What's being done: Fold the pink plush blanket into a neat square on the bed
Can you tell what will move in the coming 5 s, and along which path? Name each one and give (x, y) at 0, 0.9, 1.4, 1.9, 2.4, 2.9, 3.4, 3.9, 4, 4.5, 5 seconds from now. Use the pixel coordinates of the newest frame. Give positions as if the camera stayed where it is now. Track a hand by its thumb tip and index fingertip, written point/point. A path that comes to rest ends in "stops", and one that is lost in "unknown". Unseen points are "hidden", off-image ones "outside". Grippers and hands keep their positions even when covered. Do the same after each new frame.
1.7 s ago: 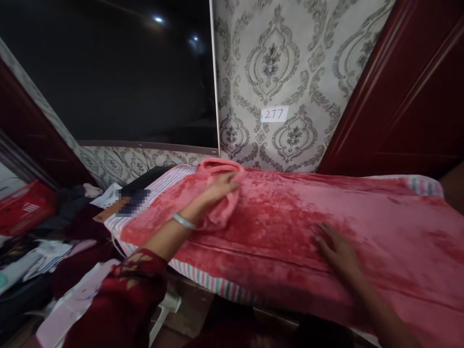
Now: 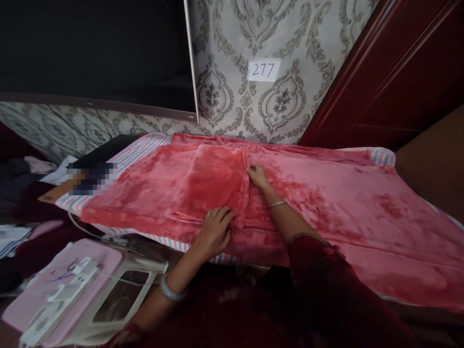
pink plush blanket: (279, 191) (280, 187) (272, 182) (279, 184) (279, 183) (275, 192) (275, 192) (269, 191) (270, 191) (270, 187) (273, 188)
left hand: (228, 229)/(237, 214) (227, 225)/(236, 216) (227, 228)/(236, 218) (232, 224)/(241, 217) (235, 224)/(241, 217) (238, 225)/(243, 216) (241, 229)/(248, 219) (179, 218)/(178, 200) (177, 217)/(179, 200) (174, 219)/(179, 201) (202, 187)/(196, 172)
right hand: (245, 170)/(246, 166) (242, 160)/(246, 151) (243, 154)/(246, 149) (243, 154)/(244, 150) (242, 153)/(247, 148) (228, 171)/(230, 163) (231, 196)/(227, 184) (227, 212)/(224, 197) (228, 216)/(224, 200) (227, 217)/(223, 200) (224, 187)/(232, 169)

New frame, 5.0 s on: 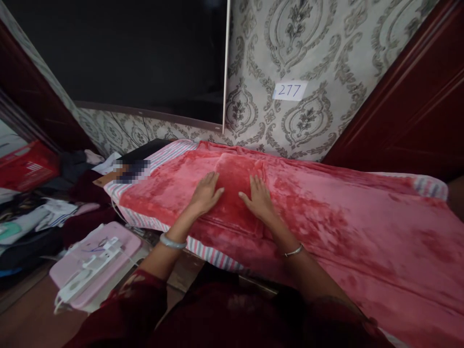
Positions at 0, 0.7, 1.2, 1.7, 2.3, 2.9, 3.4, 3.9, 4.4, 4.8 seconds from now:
left hand: (220, 189)/(216, 175) (223, 198)/(220, 185) (229, 170)/(224, 162) (229, 173)/(227, 164) (235, 164)/(232, 156) (233, 163)/(231, 159) (230, 163)/(230, 159) (256, 167)/(257, 162) (234, 166)/(232, 160) (228, 164)/(226, 159)
right hand: (240, 193)/(250, 177) (234, 202)/(242, 187) (234, 202)/(241, 187) (246, 167)/(253, 160) (248, 170)/(257, 165) (248, 171)/(257, 166) (253, 170)/(257, 166) stops

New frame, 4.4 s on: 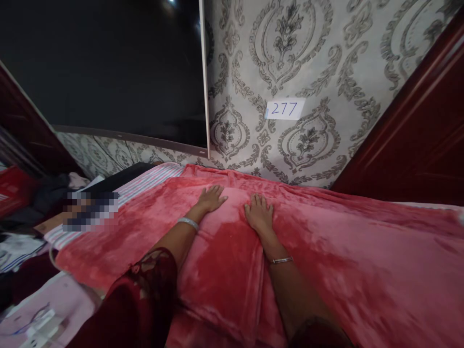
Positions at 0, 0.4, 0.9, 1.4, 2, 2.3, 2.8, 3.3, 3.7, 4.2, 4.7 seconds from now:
left hand: (225, 197)/(224, 189) (218, 195)/(216, 187) (230, 226)/(230, 210) (217, 238)/(217, 218) (204, 274)/(211, 246) (205, 305)/(216, 271) (206, 297)/(219, 277) (238, 286)/(244, 257) (217, 280)/(212, 249) (182, 256)/(182, 237) (247, 250)/(251, 230)
right hand: (247, 205)/(252, 196) (247, 205)/(253, 197) (238, 226)/(243, 210) (237, 238)/(242, 219) (250, 294)/(240, 266) (248, 327)/(232, 303) (254, 316)/(243, 290) (242, 258)/(254, 236) (245, 256)/(254, 236) (258, 245)/(264, 227) (259, 230)/(260, 216)

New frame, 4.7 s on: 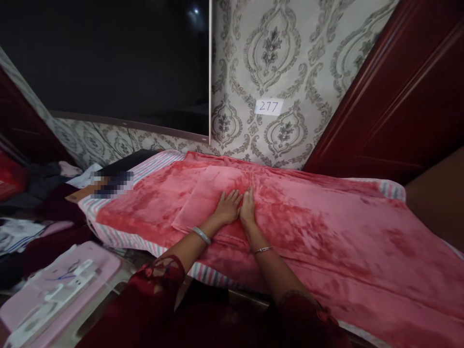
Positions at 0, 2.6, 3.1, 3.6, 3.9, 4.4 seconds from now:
left hand: (241, 208)/(243, 196) (238, 180)/(237, 174) (212, 176)/(210, 171) (221, 197)/(220, 183) (232, 223)/(231, 207) (185, 218)/(185, 207)

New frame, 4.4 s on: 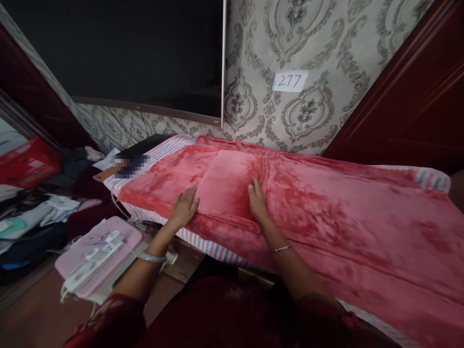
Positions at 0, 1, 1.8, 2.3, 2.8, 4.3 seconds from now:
pink plush blanket: (291, 197) (289, 200) (270, 200) (260, 202) (243, 183) (257, 192)
left hand: (197, 199)/(196, 189) (200, 195)/(192, 186) (197, 201)/(192, 191) (197, 204)/(193, 192) (171, 181)/(165, 165) (213, 198)/(212, 184)
right hand: (249, 184)/(251, 176) (244, 183)/(243, 175) (235, 159)/(232, 154) (237, 160)/(237, 158) (233, 119)/(237, 115) (300, 195)/(302, 186)

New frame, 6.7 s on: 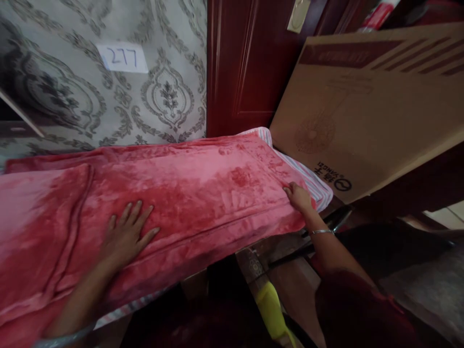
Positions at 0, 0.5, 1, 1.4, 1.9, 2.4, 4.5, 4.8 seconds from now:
pink plush blanket: (152, 203) (155, 198) (158, 194) (163, 196) hidden hidden (153, 200) (153, 200)
left hand: (155, 227)/(151, 206) (150, 229)/(148, 211) (148, 191)/(146, 181) (150, 193)/(147, 180) (148, 191)/(144, 178) (117, 181)/(109, 172) unknown

